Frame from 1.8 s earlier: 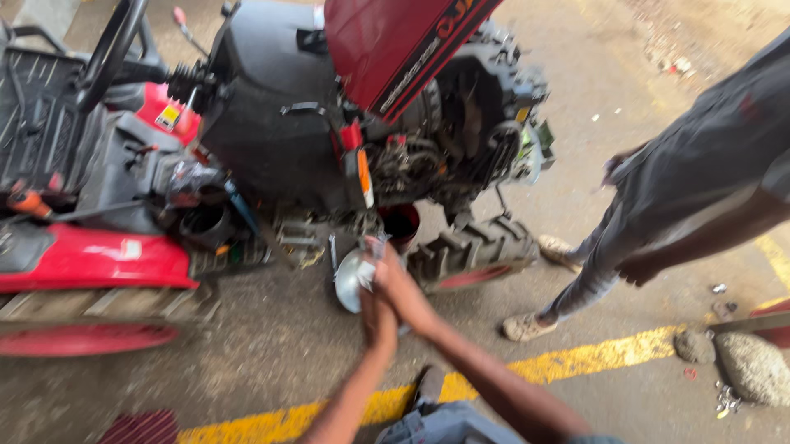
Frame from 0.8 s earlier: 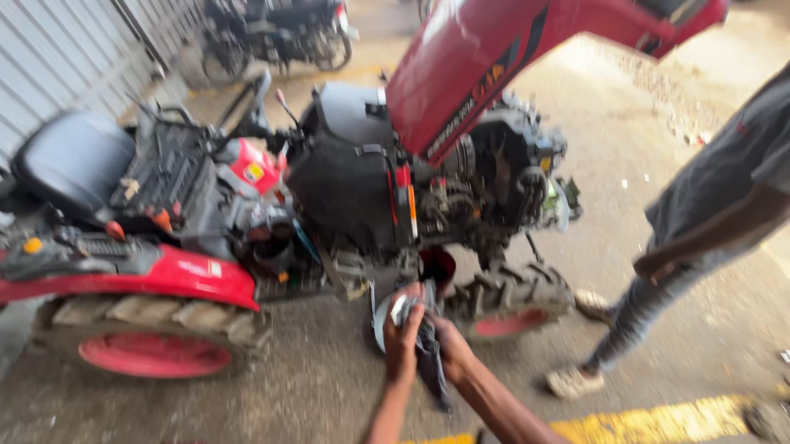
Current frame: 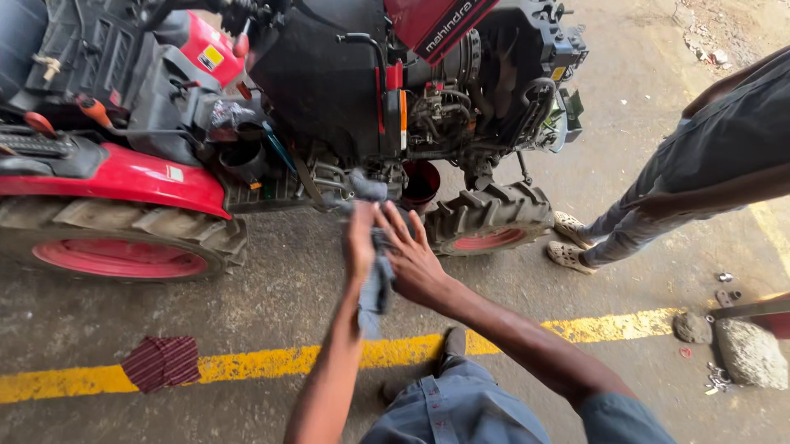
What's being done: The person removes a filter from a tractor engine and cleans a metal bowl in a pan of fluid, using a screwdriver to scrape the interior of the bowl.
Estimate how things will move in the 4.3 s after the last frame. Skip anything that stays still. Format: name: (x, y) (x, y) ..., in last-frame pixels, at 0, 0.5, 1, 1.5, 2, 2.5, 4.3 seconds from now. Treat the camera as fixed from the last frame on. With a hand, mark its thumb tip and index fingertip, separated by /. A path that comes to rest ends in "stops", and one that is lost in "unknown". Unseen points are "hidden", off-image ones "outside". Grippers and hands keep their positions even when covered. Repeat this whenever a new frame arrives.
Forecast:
grey-blue cloth rag: (375, 265) (423, 253) (374, 291) (435, 234) (423, 290) (428, 274) (428, 274)
left hand: (360, 216)/(378, 216) (400, 221)/(428, 218) (321, 167)/(346, 153) (431, 261)/(442, 253) (435, 300)/(443, 294) (411, 194)/(409, 184) (410, 167)/(403, 167)
right hand: (394, 272)/(372, 240) (418, 202)/(411, 185) (371, 252)/(356, 239) (425, 223)/(422, 214) (432, 266)/(428, 260) (423, 225)/(413, 225) (420, 183)/(399, 181)

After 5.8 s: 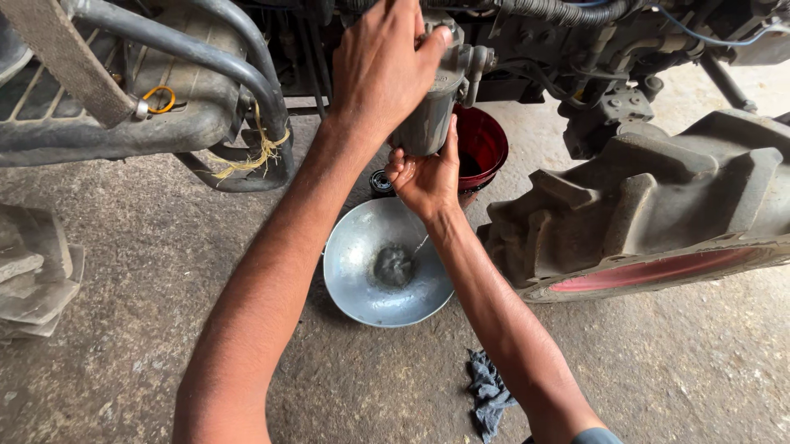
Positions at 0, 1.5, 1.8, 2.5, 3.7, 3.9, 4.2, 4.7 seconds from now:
left hand: (440, 33)/(414, 28) (423, 15)/(420, 31) unknown

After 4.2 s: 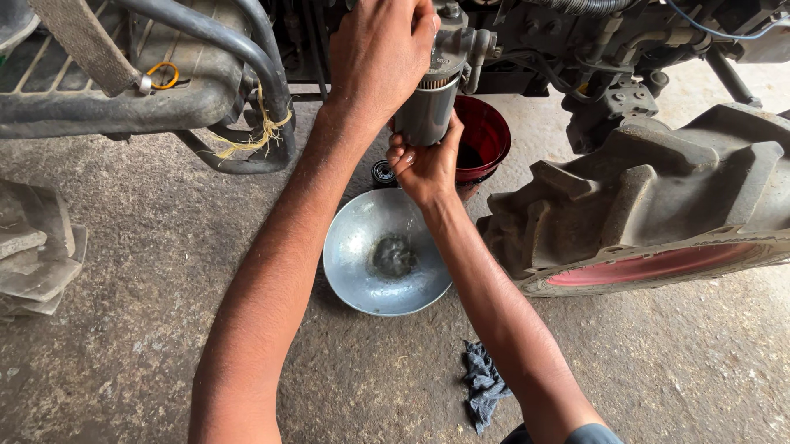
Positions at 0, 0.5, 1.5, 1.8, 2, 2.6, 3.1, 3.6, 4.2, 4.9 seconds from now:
dark grey metal filter bowl: (427, 117) (424, 122) (424, 129) (424, 167) (425, 177) (401, 211) (387, 227) (389, 230) (389, 233) (382, 243)
pleated paper filter element: (436, 83) (431, 88) (435, 93) (432, 132) (428, 146) (403, 198) (388, 214) (391, 218) stops
left hand: (435, 16)/(423, 19) (431, 22)/(415, 24) (418, 29)/(430, 16) (421, 50)/(422, 28) (377, 109)/(367, 82) (418, 218)/(386, 176) (402, 236)/(377, 199) (401, 244)/(383, 203) (398, 250)/(382, 206) (387, 257)/(375, 226)
right hand: (455, 109)/(408, 112) (455, 117)/(408, 117) (456, 135)/(409, 125) (445, 167)/(407, 162) (446, 177)/(407, 177) (423, 189)/(412, 193) (380, 228)/(393, 204) (387, 232)/(395, 209) (387, 235)/(395, 211) (393, 222)/(400, 198)

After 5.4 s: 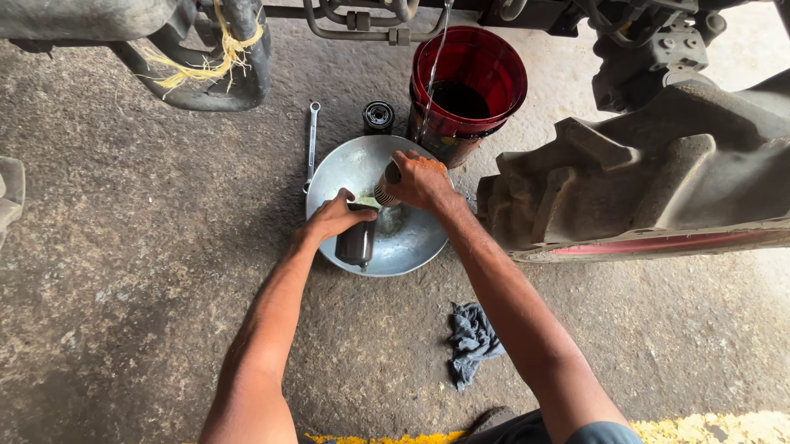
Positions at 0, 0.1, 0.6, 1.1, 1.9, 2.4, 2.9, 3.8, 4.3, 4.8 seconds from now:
dark grey metal filter bowl: (357, 237) (360, 236) (370, 234) (373, 227) (358, 220) (348, 215) (348, 217) (349, 227) (346, 227) (342, 226)
pleated paper filter element: (389, 186) (390, 187) (400, 193) (412, 193) (417, 172) (406, 158) (413, 164) (388, 139) (387, 140) (383, 163)
left hand: (374, 219)/(350, 198) (377, 215)/(354, 199) (384, 210)/(364, 201) (381, 195)/(372, 196) (367, 190)/(354, 191) (357, 188)/(341, 181) (358, 190)/(342, 184) (362, 201)/(343, 190) stops
right hand: (390, 189)/(397, 162) (392, 190)/(399, 165) (400, 194)/(407, 169) (411, 192)/(419, 168) (429, 161)/(433, 155) (425, 149)/(420, 160) (414, 165)/(407, 168) (381, 173)/(411, 127) (382, 172)/(410, 129) (379, 181)/(402, 151)

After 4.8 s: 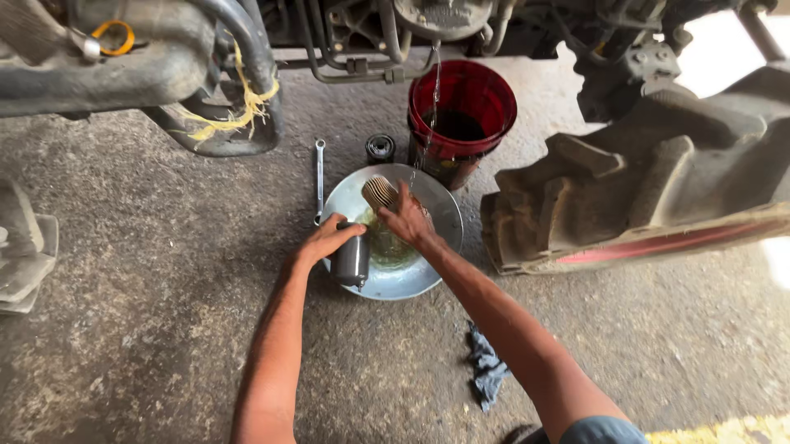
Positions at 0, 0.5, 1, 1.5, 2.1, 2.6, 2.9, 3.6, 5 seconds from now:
dark grey metal filter bowl: (351, 257) (354, 255) (355, 258) (371, 266) (374, 233) (435, 181) (447, 167) (375, 207) (363, 248)
pleated paper filter element: (380, 194) (392, 217) (374, 201) (361, 151) (339, 146) stops
left hand: (363, 229)/(345, 220) (365, 232)/(345, 222) (365, 231)/(348, 224) (380, 243)/(365, 232) (386, 228)/(358, 190) (444, 204)/(428, 153) (456, 188)/(440, 137) (393, 199)/(368, 186) (344, 252)/(368, 242)
right hand: (380, 211)/(399, 180) (392, 226)/(410, 200) (384, 225)/(391, 194) (372, 169)/(381, 142) (393, 195)/(394, 195) (461, 178)/(457, 160) (442, 189)/(462, 150) (404, 218)/(403, 203) (392, 222)/(387, 220)

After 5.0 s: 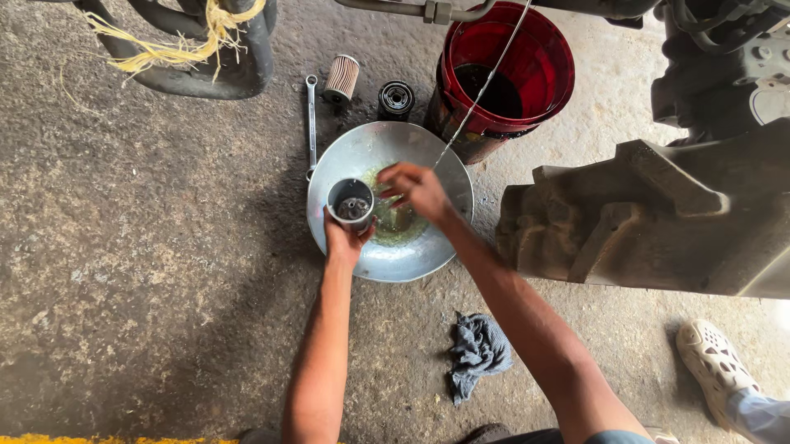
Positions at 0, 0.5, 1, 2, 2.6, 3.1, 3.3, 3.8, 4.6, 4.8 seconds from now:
dark grey metal filter bowl: (351, 205) (377, 234) (373, 223) (375, 206) (370, 227) (370, 222) (381, 218) (396, 212) (434, 187) (443, 184)
left hand: (329, 204)/(358, 199) (343, 213)/(370, 212) (346, 209)/(373, 206) (384, 203)/(346, 185) (340, 216)/(362, 210) (344, 214)/(371, 206) (355, 212)/(378, 213) (353, 221)/(361, 220) (411, 227)/(386, 190) (420, 222)/(415, 165)
right hand: (391, 187)/(386, 182) (401, 184)/(396, 193) (367, 205)/(366, 192) (433, 196)/(429, 196) (405, 175)/(398, 185) (372, 205)/(369, 189) (391, 205)/(394, 197) (413, 200)/(407, 184) (444, 185)/(448, 173) (457, 188)/(464, 175)

